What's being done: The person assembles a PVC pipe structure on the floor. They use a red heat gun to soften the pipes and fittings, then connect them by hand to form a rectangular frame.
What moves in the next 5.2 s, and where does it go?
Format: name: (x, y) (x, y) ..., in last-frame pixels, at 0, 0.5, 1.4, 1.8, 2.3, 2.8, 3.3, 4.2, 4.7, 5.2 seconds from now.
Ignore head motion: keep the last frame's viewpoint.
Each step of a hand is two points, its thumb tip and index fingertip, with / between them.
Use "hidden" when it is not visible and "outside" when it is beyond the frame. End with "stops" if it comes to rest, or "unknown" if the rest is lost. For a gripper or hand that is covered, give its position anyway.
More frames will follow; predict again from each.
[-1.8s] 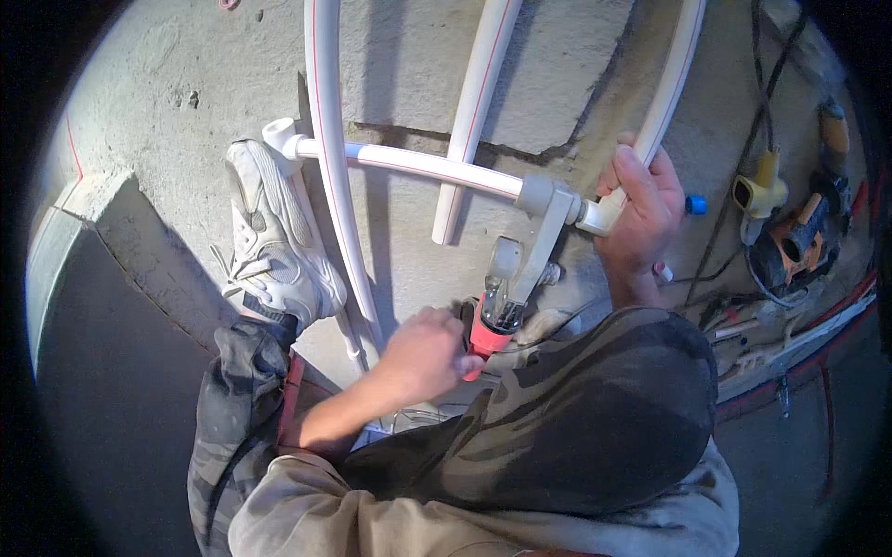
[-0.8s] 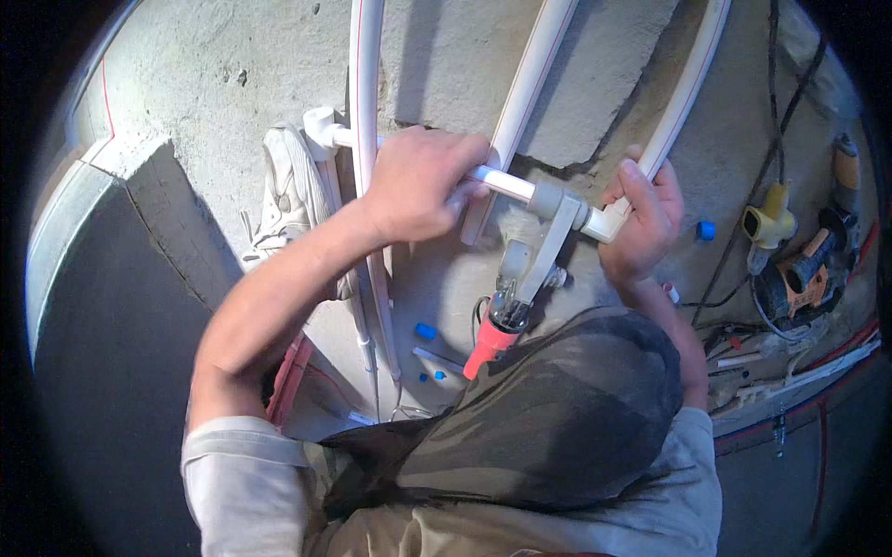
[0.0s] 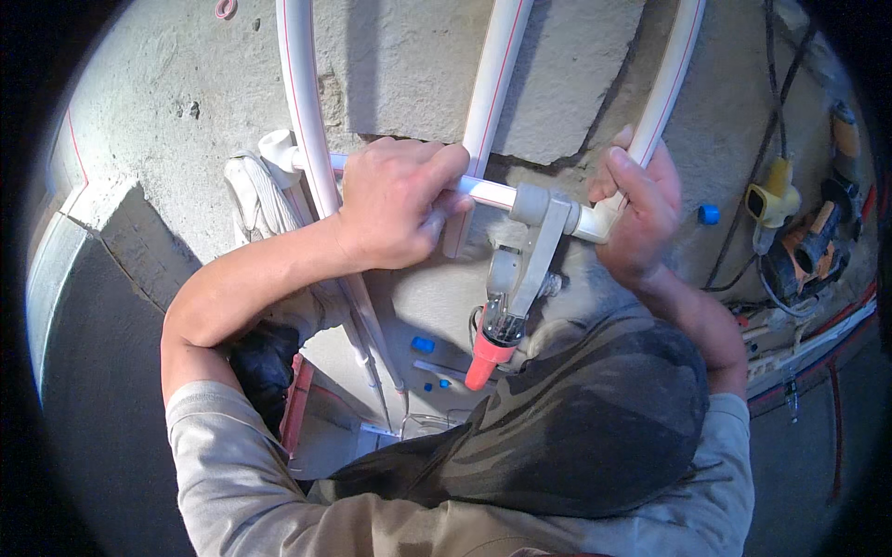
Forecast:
red pipe welding tool: (505, 319) (505, 319) (505, 319) (505, 319) (507, 312) (518, 316) (530, 353) (273, 232) (307, 178) (307, 179)
white pipe assembly with tee fitting: (411, 175) (411, 174) (419, 165) (420, 170) (420, 170) (420, 170) (420, 170) (441, 175) (461, 175) (471, 181)
long white pipe with elbow: (663, 97) (664, 101) (675, 59) (681, 75) (662, 89) (681, 99) (707, 131) (645, 79) (631, 74) (625, 72)
left hand: (458, 202)/(436, 185) (458, 200)/(441, 183) (450, 194)/(457, 160) (473, 158)/(467, 145) (505, 388)/(512, 364) (523, 371)/(513, 372) (527, 411)/(528, 398) (428, 252)/(360, 167) (446, 231)/(440, 181) (448, 215)/(439, 182)
right hand: (621, 151)/(612, 146) (621, 151)/(609, 146) (628, 149)/(622, 135) (638, 134)/(620, 148) (631, 136)/(615, 144) (642, 152)/(627, 133) (670, 176)/(648, 152) (608, 136)/(590, 128) (619, 128)/(591, 137) (617, 129)/(587, 132)

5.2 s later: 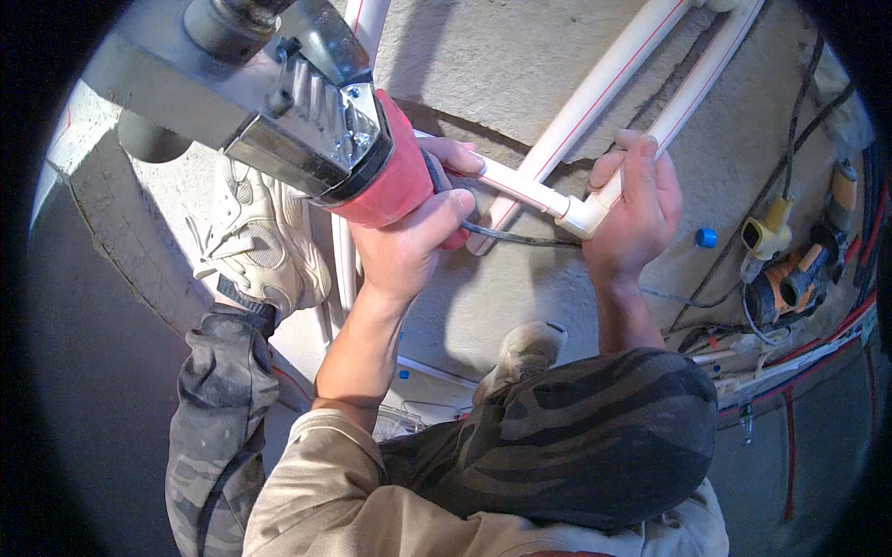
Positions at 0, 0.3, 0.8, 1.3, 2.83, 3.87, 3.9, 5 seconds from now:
red pipe welding tool: (314, 132) (307, 131) (424, 113) (437, 87) (502, 113) (219, 256) (217, 258) (228, 272)
white pipe assembly with tee fitting: (481, 167) (480, 166) (518, 184) (488, 176) (403, 137) (464, 124) (464, 124) (483, 123)
long white pipe with elbow: (686, 97) (683, 95) (689, 82) (674, 112) (690, 123) (768, 62) (768, 62) (680, 119)
short white pipe with elbow: (578, 111) (578, 111) (578, 111) (578, 111) (578, 111) (578, 111) (590, 130) hidden
left hand: (466, 199)/(462, 162) (466, 197)/(461, 164) (498, 195)/(496, 160) (481, 180)/(483, 153) (525, 191)/(522, 173) (270, 246)/(270, 241) (268, 246)/(267, 241) (356, 89)/(319, 87)
right hand: (649, 144)/(617, 140) (648, 141)/(615, 139) (638, 138)/(609, 133) (575, 226)/(566, 210) (577, 231)/(579, 208) (625, 65)/(651, 78) (623, 47)/(650, 63) (596, 196)/(614, 218)

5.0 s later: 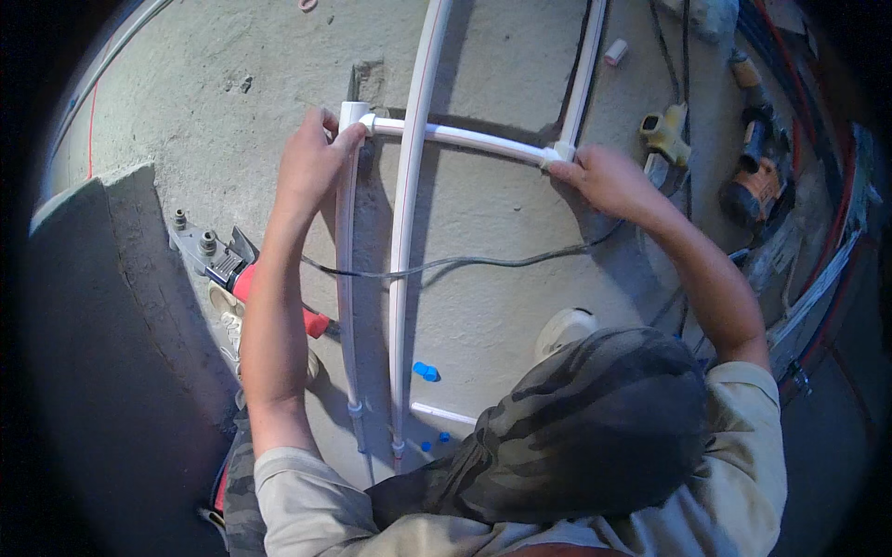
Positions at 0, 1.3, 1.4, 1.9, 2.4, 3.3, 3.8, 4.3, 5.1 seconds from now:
long white pipe with elbow: (584, 77) (575, 112) (575, 115) (577, 113) (585, 108) (585, 111) (586, 110) (590, 104) (595, 113)
left hand: (359, 132)/(329, 138) (355, 132)/(332, 133) (353, 132)/(331, 133) (355, 153)/(336, 128) (348, 123)/(368, 120) (373, 116)/(367, 137) (373, 114)/(368, 136) (370, 113)/(364, 135) (358, 117)/(356, 136)
right hand: (558, 168)/(582, 188) (558, 171)/(570, 189) (558, 172)/(569, 190) (561, 169)/(573, 190) (572, 171)/(559, 170) (563, 175)/(557, 168) (563, 174)/(559, 167) (571, 165)/(565, 168) (576, 157)/(563, 166)

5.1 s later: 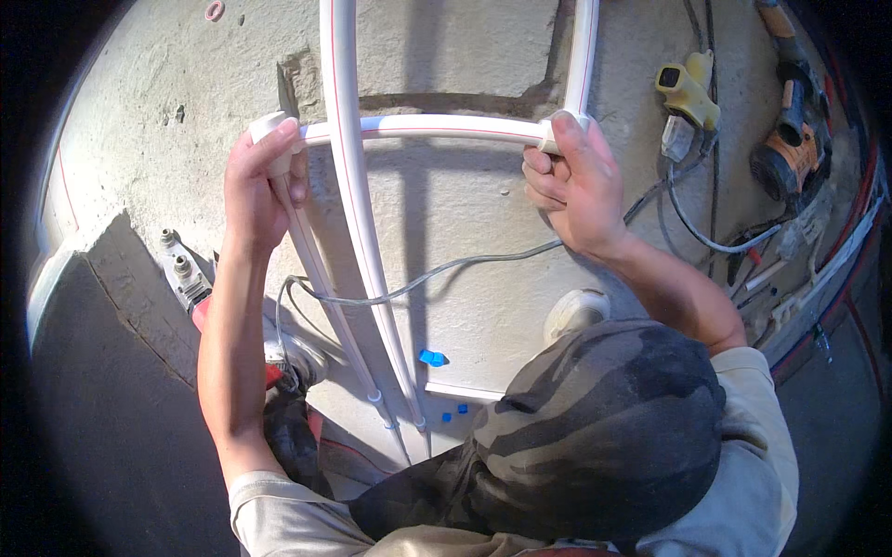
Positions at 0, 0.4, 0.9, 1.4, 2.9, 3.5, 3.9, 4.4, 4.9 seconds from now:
white pipe assembly with tee fitting: (421, 125) (419, 124) (406, 128) (390, 136) (394, 182) (429, 223) (443, 219) (324, 176) (324, 176)
long white pipe with elbow: (583, 58) (583, 44) (580, 20) (573, 10) outside outside outside outside outside
left hand: (286, 121)/(294, 140) (300, 115)/(302, 135) (312, 153)/(296, 125) (309, 146)/(297, 144) (296, 139)/(298, 136) (125, 267)/(125, 266) (223, 464)/(218, 460) outside (472, 555)/(465, 546)
right hand: (566, 117)/(552, 128) (560, 119)/(555, 134) (575, 151)/(582, 161) (567, 136)/(583, 136) (561, 130)/(572, 138) (551, 112)/(564, 121) (546, 113)/(564, 126) (578, 201)/(587, 184) (553, 156)/(577, 113)

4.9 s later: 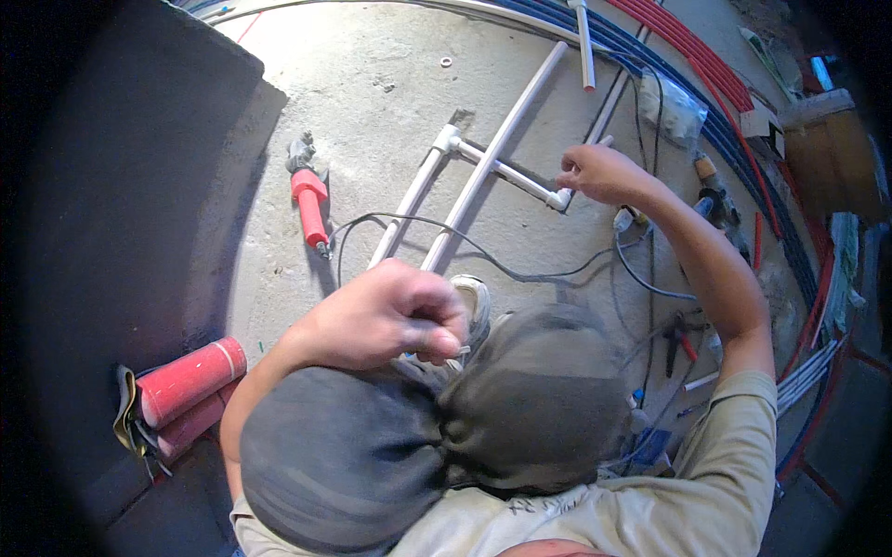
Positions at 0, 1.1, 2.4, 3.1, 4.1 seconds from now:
short white pipe with elbow: (585, 42) (574, 50) (431, 115) (419, 147) (316, 115)
long white pipe with blue cap: (474, 7) (474, 7) outside (485, 2) (376, 30)
left hand: (457, 355)/(452, 345) (547, 120)/(547, 118) (398, 239)/(382, 241) (413, 271)/(398, 274) (328, 226)/(315, 212)
right hand: (562, 180)/(575, 175) (683, 285)/(686, 279) (575, 47)/(578, 39) (589, 50)/(597, 43) (467, 76)/(468, 71)

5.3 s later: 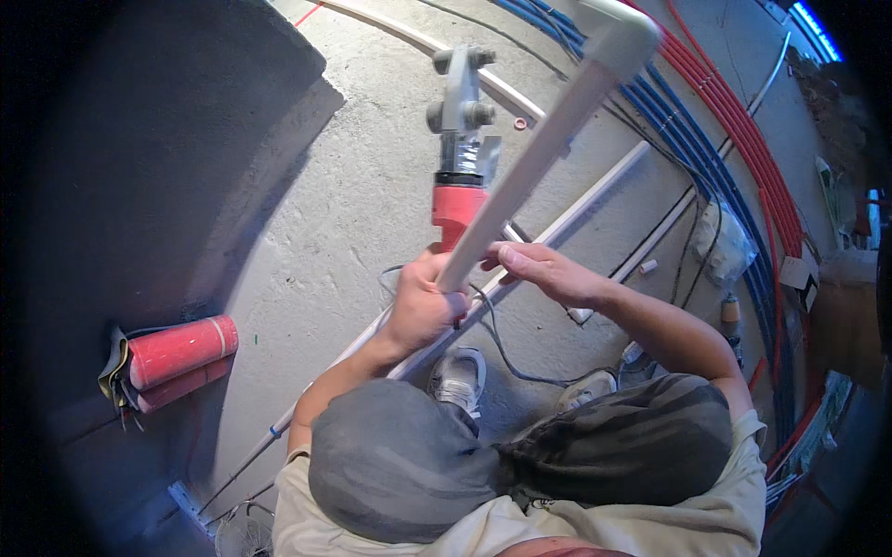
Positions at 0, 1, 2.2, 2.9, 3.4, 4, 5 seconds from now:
red pipe welding tool: (460, 188) (570, 127) (622, 210) (528, 167) (525, 163) (530, 160) (535, 129)
short white pipe with elbow: (537, 156) (330, 59) (594, 120) outside (718, 125) (560, 55) (613, 12)
left hand: (466, 303)/(462, 297) (312, 169)/(277, 199) (521, 138)/(523, 129) (571, 43)/(566, 40) (684, 142)/(726, 158) (490, 81)/(489, 80) (593, 47)/(594, 43)
right hand: (505, 258)/(478, 258) (526, 176)/(529, 168) (573, 249)/(578, 246) (474, 189)/(484, 200) (478, 178)/(478, 186) (481, 182)/(478, 185) (597, 141)/(617, 160)

